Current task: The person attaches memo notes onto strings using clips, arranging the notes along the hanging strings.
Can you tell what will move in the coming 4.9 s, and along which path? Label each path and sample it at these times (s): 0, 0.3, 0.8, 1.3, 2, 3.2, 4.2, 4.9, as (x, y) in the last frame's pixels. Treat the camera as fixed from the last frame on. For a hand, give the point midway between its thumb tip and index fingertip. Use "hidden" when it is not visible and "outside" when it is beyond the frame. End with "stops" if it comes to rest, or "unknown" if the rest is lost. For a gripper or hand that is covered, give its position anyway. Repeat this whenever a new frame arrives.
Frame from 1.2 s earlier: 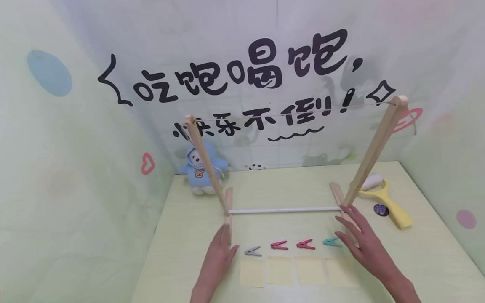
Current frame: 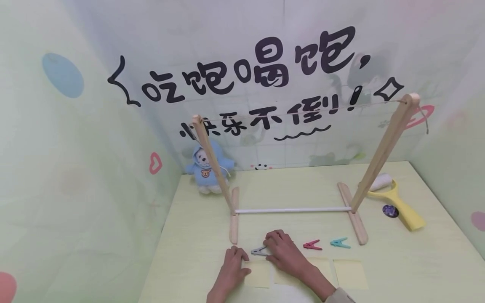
grey clothespin: (258, 252) (258, 251) (265, 241) (266, 191) (259, 109) (245, 108) (239, 112) (237, 118)
yellow memo note: (258, 274) (258, 274) (255, 267) (249, 209) (250, 141) (245, 133) stops
left hand: (251, 268) (251, 268) (248, 255) (239, 201) (235, 131) (227, 119) stops
right hand: (266, 254) (267, 253) (266, 242) (271, 191) (265, 103) (247, 102) (241, 106) (239, 105)

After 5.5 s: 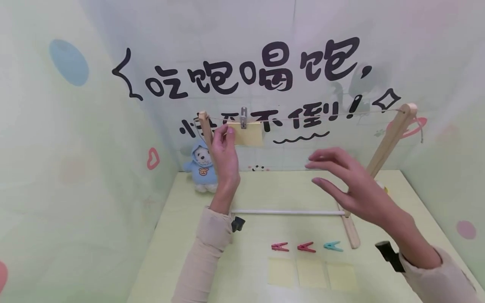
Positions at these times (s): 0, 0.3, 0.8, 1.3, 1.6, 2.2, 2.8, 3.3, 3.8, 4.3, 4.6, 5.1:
red clothespin: (280, 247) (280, 247) (280, 247) (280, 247) (280, 247) (280, 247) (281, 246) (283, 242) (292, 233) (306, 200) (309, 175) (303, 121)
yellow memo note: (281, 272) (281, 272) (281, 272) (281, 272) (281, 272) (281, 272) (281, 270) (280, 270) (281, 255) (284, 212) (287, 183) (287, 150)
left hand: (233, 126) (234, 131) (246, 171) (275, 254) (274, 258) (274, 265) (272, 264) (271, 261) (272, 250) (272, 207) (275, 176) (274, 142)
right hand: (312, 176) (336, 201) (343, 232) (325, 245) (302, 246) (289, 250) (289, 249) (290, 243) (293, 233) (310, 201) (314, 174) (311, 115)

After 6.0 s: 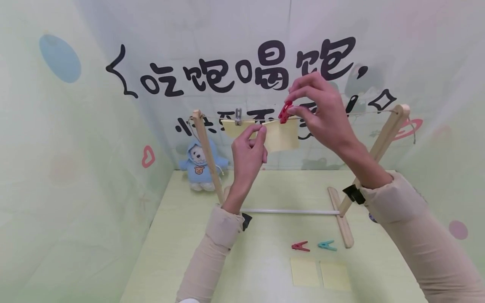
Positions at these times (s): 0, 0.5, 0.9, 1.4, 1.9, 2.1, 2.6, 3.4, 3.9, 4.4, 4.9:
left hand: (269, 128) (268, 127) (267, 127) (266, 128) (268, 133) (268, 138) (274, 187) (300, 263) (299, 268) stops
right hand: (289, 103) (284, 107) (281, 110) (306, 114) (358, 152) (362, 177) (349, 219) (324, 235) (310, 246) stops

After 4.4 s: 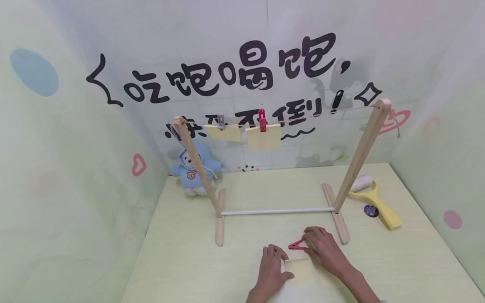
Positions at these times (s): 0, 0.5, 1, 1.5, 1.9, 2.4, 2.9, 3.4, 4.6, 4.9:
red clothespin: (297, 245) (300, 243) (307, 236) (318, 221) (328, 191) (326, 141) (318, 107) (313, 109) (303, 116) (303, 116)
yellow memo note: (300, 270) (299, 270) (299, 268) (298, 240) (298, 202) (305, 155) (308, 138) (308, 134) (303, 133) (304, 132)
left hand: (293, 269) (291, 266) (292, 264) (290, 237) (288, 199) (295, 154) (297, 137) (297, 132) stops
right hand: (306, 247) (306, 244) (311, 234) (324, 221) (334, 193) (335, 139) (326, 100) (318, 100) (311, 108) (344, 110)

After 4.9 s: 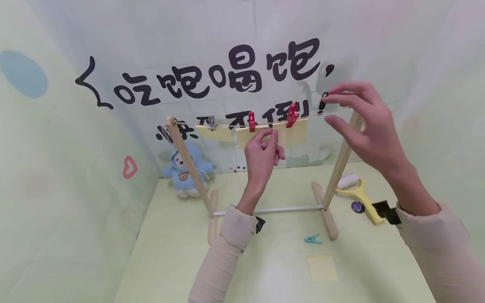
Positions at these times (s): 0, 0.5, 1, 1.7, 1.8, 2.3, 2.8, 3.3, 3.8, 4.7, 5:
teal clothespin: (313, 239) (313, 239) (313, 239) (313, 239) (313, 239) (314, 237) (315, 237) (317, 237) (320, 234) (327, 232) (339, 211)
yellow memo note: (323, 268) (323, 268) (323, 268) (323, 268) (323, 268) (323, 268) (325, 265) (323, 264) (321, 261) (318, 253) (316, 233)
left hand: (281, 131) (282, 135) (287, 147) (310, 248) (311, 249) (319, 260) (317, 263) (315, 261) (313, 259) (311, 253) (307, 234)
right hand: (326, 110) (359, 159) (346, 189) (328, 234) (325, 236) (320, 240) (321, 242) (323, 240) (327, 237) (331, 231) (342, 213)

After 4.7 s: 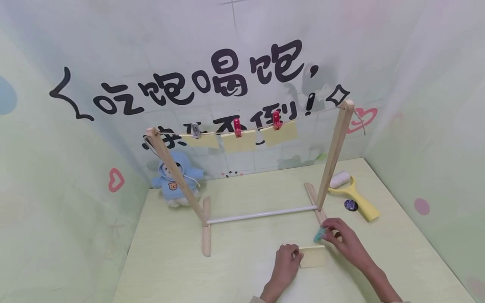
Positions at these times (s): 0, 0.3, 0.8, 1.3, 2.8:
teal clothespin: (320, 235) (329, 213) (343, 166) (334, 111) (318, 108)
yellow memo note: (312, 257) (309, 236) (308, 168) (314, 139) (318, 129)
left hand: (306, 256) (301, 237) (297, 170) (303, 139) (308, 128)
right hand: (325, 232) (334, 213) (356, 165) (344, 105) (323, 104)

